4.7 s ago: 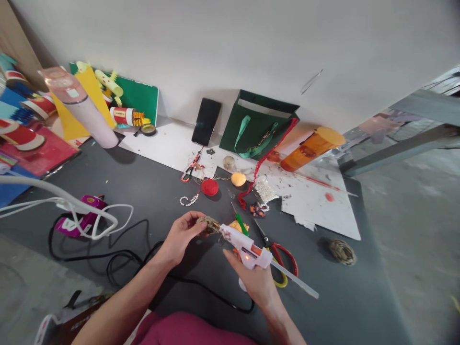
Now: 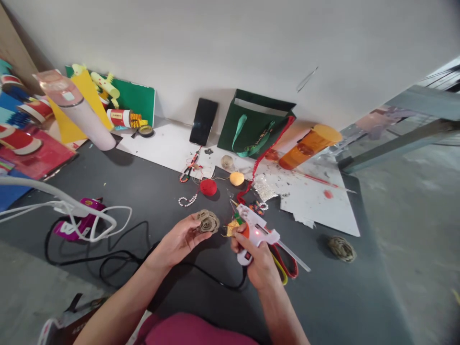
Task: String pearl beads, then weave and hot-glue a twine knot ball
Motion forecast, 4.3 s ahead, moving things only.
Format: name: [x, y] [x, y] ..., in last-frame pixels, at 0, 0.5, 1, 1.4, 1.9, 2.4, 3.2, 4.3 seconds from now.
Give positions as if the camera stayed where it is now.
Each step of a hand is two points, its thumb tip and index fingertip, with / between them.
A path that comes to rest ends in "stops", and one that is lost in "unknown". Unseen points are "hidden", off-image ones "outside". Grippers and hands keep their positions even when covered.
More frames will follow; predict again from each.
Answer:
woven twine knot: [208, 222] [217, 229] [217, 228] [219, 231] [217, 234] [215, 235] [214, 229] [211, 235]
white hot glue gun: [254, 229] [244, 222] stops
left hand: [201, 222]/[205, 216] [214, 229]/[213, 223] [216, 232]/[212, 216] [212, 228]/[214, 222] [212, 231]/[213, 227] [213, 234]/[212, 229] [214, 228]/[210, 224] [217, 233]/[212, 226]
right hand: [236, 234]/[238, 231] [221, 232]/[228, 227] [221, 235]/[229, 228] [222, 237]/[231, 229] [221, 239]/[230, 232] [219, 240]/[227, 232] [219, 236]/[223, 228] [224, 233]/[227, 230]

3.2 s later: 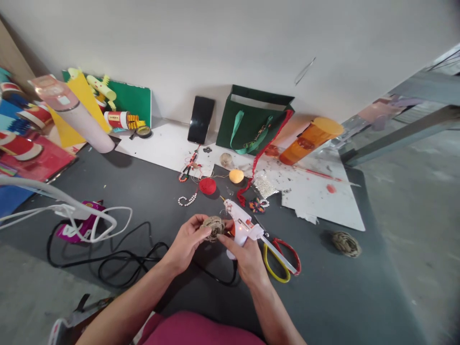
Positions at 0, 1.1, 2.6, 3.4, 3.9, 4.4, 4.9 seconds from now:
woven twine knot: [213, 228] [210, 234] [206, 226] [206, 222] stops
white hot glue gun: [241, 222] [243, 221] [247, 239] [240, 247] stops
left hand: [212, 227]/[209, 223] [216, 232]/[212, 225] [206, 217]/[206, 216] [202, 216]/[203, 214] [202, 217]/[203, 213] [199, 215]/[199, 208] [199, 215]/[200, 208]
right hand: [219, 235]/[223, 226] [224, 232]/[227, 228] [234, 241]/[229, 250] [222, 249]/[227, 274] [223, 249]/[229, 275] [228, 248]/[233, 275] [227, 245]/[233, 274]

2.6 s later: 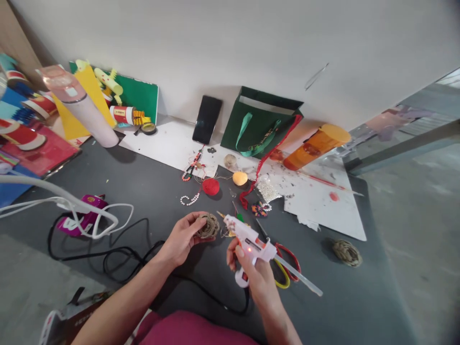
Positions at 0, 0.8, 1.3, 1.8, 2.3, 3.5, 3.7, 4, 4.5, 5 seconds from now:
woven twine knot: [208, 226] [208, 223] [208, 221] [206, 218] [207, 220] [205, 215] [206, 216] [207, 217] [208, 217] [210, 220]
white hot glue gun: [250, 242] [241, 250] [243, 251] [248, 252] [245, 250] [238, 252] [235, 252] [236, 252] [241, 251] [243, 250]
left hand: [209, 218]/[209, 217] [205, 216]/[206, 214] [205, 218]/[205, 213] [202, 215]/[202, 208] [202, 216]/[203, 208] [201, 214]/[199, 204] [203, 215]/[200, 205] [204, 216]/[201, 206] [205, 216]/[201, 206] [209, 220]/[207, 210]
right hand: [237, 244]/[231, 252] [223, 251]/[227, 276] [225, 251]/[229, 278] [230, 250]/[233, 278] [229, 247]/[233, 277] [222, 252]/[230, 278] [220, 253]/[228, 280] [220, 253]/[228, 281] [225, 251]/[231, 281] [226, 249]/[231, 279]

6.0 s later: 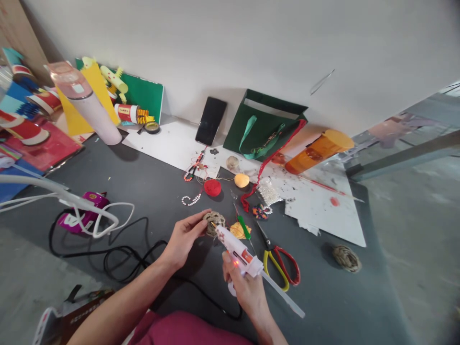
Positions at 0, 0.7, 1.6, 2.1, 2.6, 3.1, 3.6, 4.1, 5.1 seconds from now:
white hot glue gun: [239, 253] hidden [242, 260] [239, 259] [248, 262] [241, 255] [245, 256] [247, 257] [252, 255]

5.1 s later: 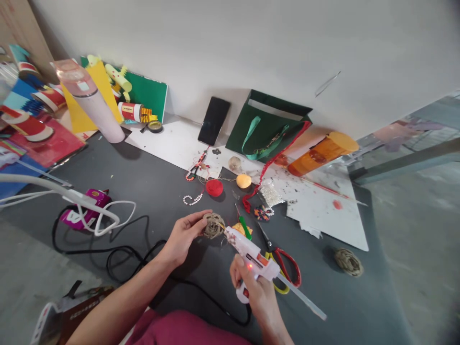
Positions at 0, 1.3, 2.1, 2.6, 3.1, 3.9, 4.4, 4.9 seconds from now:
woven twine knot: [214, 225] [212, 222] [213, 224] [210, 221] [201, 211] [193, 219] [230, 229] [247, 237]
white hot glue gun: [253, 256] [245, 258] [241, 256] [242, 251] [242, 246] [209, 229] [236, 226] [236, 226]
left hand: [210, 219]/[212, 212] [209, 218]/[210, 209] [210, 219]/[211, 210] [205, 215]/[208, 208] [194, 206]/[196, 197] [183, 216]/[186, 199] [222, 227]/[221, 207] [234, 255]/[253, 253]

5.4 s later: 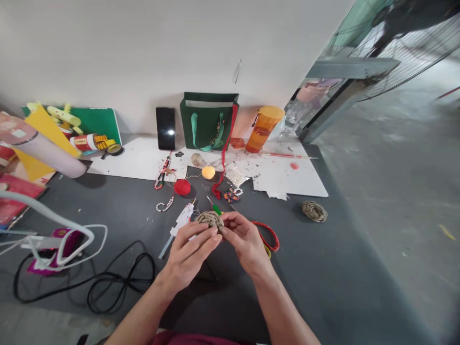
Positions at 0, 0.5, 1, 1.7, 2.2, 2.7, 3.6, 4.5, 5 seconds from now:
woven twine knot: [209, 221] [206, 222] [207, 226] [208, 228] [205, 224] [204, 229] [207, 227] stops
left hand: [206, 246]/[218, 241] [199, 230]/[196, 215] [199, 232]/[197, 223] [196, 235]/[196, 214] [201, 232]/[199, 216] [200, 229]/[203, 221] [202, 232]/[202, 218] [203, 232]/[205, 219] [203, 235]/[204, 216]
right hand: [219, 227]/[220, 222] [210, 232]/[214, 216] [215, 231]/[212, 223] [220, 235]/[214, 232] [214, 226]/[215, 220] [207, 230]/[211, 219] [216, 225]/[217, 220] [219, 221]/[217, 225] [217, 222]/[218, 223]

